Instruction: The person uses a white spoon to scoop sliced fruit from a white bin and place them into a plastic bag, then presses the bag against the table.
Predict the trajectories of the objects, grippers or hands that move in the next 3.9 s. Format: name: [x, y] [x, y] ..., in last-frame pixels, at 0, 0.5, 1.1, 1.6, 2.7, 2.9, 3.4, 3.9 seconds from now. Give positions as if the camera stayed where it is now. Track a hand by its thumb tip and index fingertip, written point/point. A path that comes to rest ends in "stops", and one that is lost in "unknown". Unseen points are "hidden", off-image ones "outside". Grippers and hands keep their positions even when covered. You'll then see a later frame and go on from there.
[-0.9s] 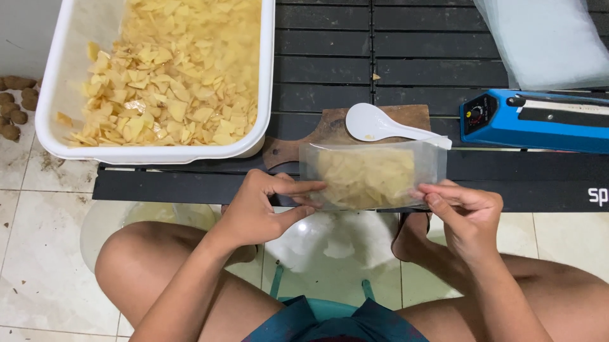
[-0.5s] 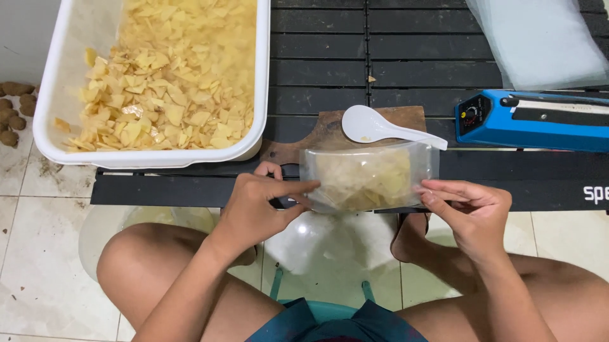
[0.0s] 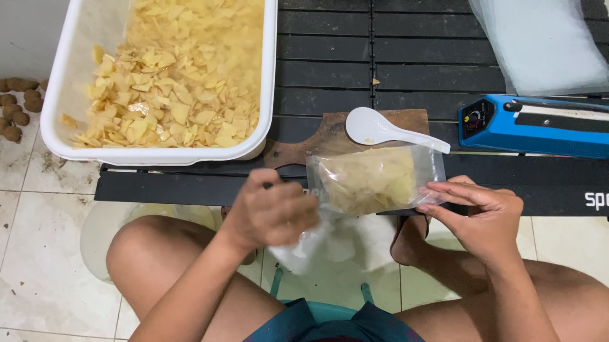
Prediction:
clear plastic bag of yellow slices: [373, 180] [383, 176] [356, 172] [379, 42] outside outside outside outside
left hand: [302, 217]/[318, 219] [366, 186]/[391, 181] [360, 194]/[354, 147] [343, 156]/[304, 105] [346, 159]/[330, 116] [346, 159]/[332, 118] [347, 160]/[341, 123] [347, 163]/[342, 126]
right hand: [418, 205]/[432, 184] [424, 201]/[459, 178] [373, 184]/[370, 147] [385, 68]/[399, 46] [360, 6]/outside [337, 2]/outside [323, 1]/outside [320, 8]/outside

